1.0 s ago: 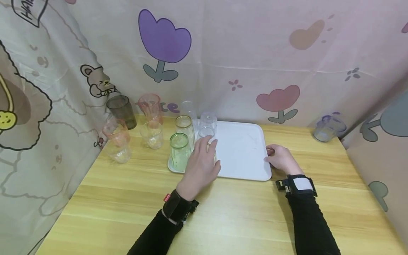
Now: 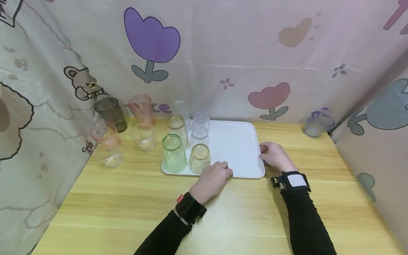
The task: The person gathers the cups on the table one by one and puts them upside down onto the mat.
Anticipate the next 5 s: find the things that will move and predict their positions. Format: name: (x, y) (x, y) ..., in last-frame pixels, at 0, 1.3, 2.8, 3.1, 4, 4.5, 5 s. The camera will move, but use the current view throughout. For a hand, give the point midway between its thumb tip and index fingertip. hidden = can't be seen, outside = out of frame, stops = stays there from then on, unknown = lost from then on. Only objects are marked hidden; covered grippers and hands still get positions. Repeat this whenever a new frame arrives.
blue-tinted glass: (318, 125) (318, 125) (317, 125) (313, 118) (259, 117) (239, 128) (234, 134)
left hand: (234, 178) (231, 177) (232, 178) (231, 177) (232, 178) (234, 174) (235, 158)
right hand: (264, 150) (332, 108) (333, 122) (328, 117) (274, 114) (255, 125) (246, 130)

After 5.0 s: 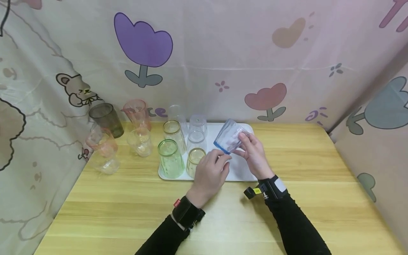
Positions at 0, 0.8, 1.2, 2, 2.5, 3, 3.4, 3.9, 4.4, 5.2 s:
blue-tinted glass: (229, 137) (222, 144) (221, 143) (228, 119) (234, 118) (224, 126) (221, 131) (222, 132) (222, 131) (216, 127)
left hand: (232, 161) (229, 156) (228, 153) (235, 123) (241, 117) (233, 119) (227, 121) (226, 122) (228, 117) (203, 102)
right hand: (243, 133) (232, 140) (236, 139) (256, 144) (263, 152) stops

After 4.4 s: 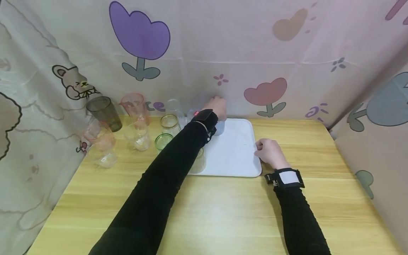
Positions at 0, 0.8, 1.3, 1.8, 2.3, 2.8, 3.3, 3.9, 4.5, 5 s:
blue-tinted glass: (220, 127) (212, 121) stops
clear faceted glass: (138, 136) (138, 136) (138, 136) (138, 136) (136, 134) (137, 134) (135, 133) (126, 123) (151, 116) (180, 120)
left hand: (227, 112) (200, 96) (152, 113) (128, 132) (134, 138) (137, 139) (135, 137) (124, 124) (146, 119) (175, 124)

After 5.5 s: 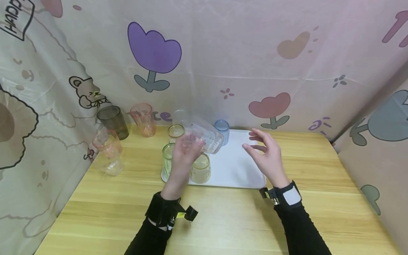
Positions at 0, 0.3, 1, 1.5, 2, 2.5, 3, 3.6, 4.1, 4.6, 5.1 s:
clear faceted glass: (205, 135) (213, 140) (223, 145) (232, 134) (234, 129) (226, 138) (224, 145) (222, 148) stops
left hand: (201, 139) (211, 144) (218, 147) (224, 150) (234, 176) (224, 186) (224, 187) (224, 187) (223, 188) (230, 179) (219, 153)
right hand: (252, 139) (238, 148) (231, 152) (245, 135) (243, 125) (230, 133) (226, 139) (222, 143) (222, 143) (228, 137) (242, 133)

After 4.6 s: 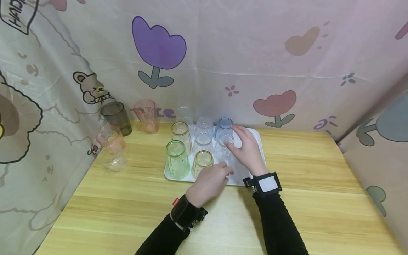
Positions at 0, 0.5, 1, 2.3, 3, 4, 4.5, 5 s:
clear glass: (115, 158) (115, 158) (115, 158) (115, 158) (113, 156) (122, 141) (147, 128) (179, 134)
left hand: (234, 178) (224, 151) (185, 131) (103, 141) (110, 154) (115, 140) (137, 124) (171, 130)
right hand: (232, 135) (246, 132) (259, 139) (270, 154) (269, 156) (269, 156) (266, 154) (264, 144)

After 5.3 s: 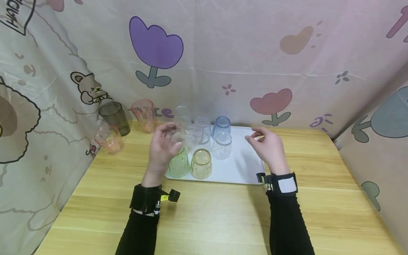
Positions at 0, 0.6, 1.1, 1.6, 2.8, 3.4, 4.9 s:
clear glass: (186, 135) (201, 139) (204, 141) (208, 141) (228, 152) (223, 163) (223, 165)
left hand: (180, 134) (195, 143) (198, 147) (201, 146) (171, 131) (167, 131) (142, 130)
right hand: (253, 133) (230, 128) (218, 134) (219, 135) (227, 149) (224, 162) (253, 140)

